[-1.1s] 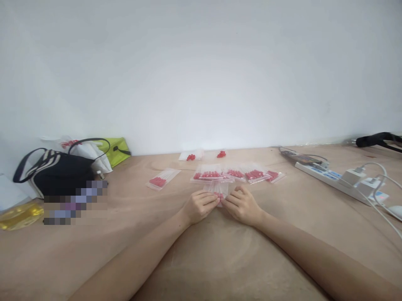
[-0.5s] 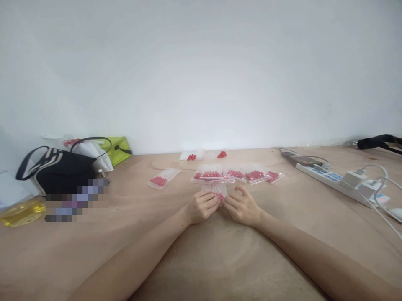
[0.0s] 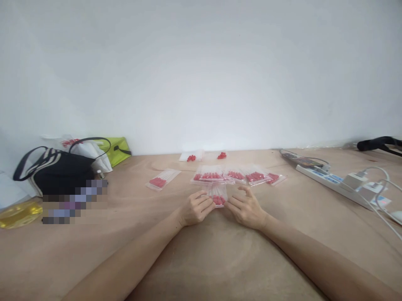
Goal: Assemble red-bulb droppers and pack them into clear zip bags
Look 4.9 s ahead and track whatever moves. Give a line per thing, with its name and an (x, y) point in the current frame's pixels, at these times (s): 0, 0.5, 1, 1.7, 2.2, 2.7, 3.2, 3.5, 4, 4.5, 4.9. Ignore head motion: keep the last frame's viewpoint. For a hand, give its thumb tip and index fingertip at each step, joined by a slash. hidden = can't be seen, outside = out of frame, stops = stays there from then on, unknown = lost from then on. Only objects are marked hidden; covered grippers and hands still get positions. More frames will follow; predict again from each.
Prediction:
clear zip bag of red-bulb droppers: (216, 196) (217, 198) (175, 197) (185, 177) stops
clear zip bag of red-bulb droppers: (163, 179) (163, 179) (163, 179) (163, 176) (187, 218) (221, 200) (221, 197) stops
left hand: (215, 206)/(215, 209) (208, 207)/(199, 208) (171, 193)/(164, 187) (164, 179)/(165, 177) (182, 235)/(188, 218) (215, 218)/(218, 203) (211, 206)/(212, 208) (213, 211)/(212, 207) (211, 207)/(210, 209) (210, 208)/(210, 210) (208, 208)/(209, 210)
right hand: (230, 204)/(227, 207) (232, 205)/(234, 210) (229, 207)/(224, 204) (233, 204)/(229, 205) (233, 205)/(229, 205) (233, 211)/(230, 210) (232, 213)/(231, 210) (235, 204)/(235, 208) (223, 206)/(224, 208) (224, 205)/(224, 209) (237, 200)/(237, 206)

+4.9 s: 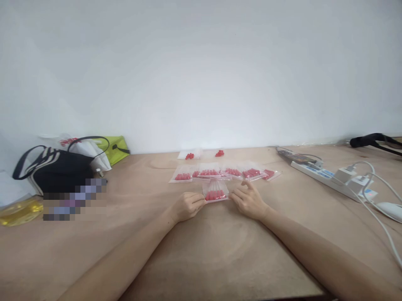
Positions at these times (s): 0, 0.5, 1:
clear zip bag of red-bulb droppers: (215, 191) (213, 192) (202, 204)
left hand: (205, 203)/(206, 205) (208, 204)/(208, 195) (201, 204)/(195, 193)
right hand: (233, 195)/(233, 200) (227, 199)/(230, 203) (218, 211)/(221, 216)

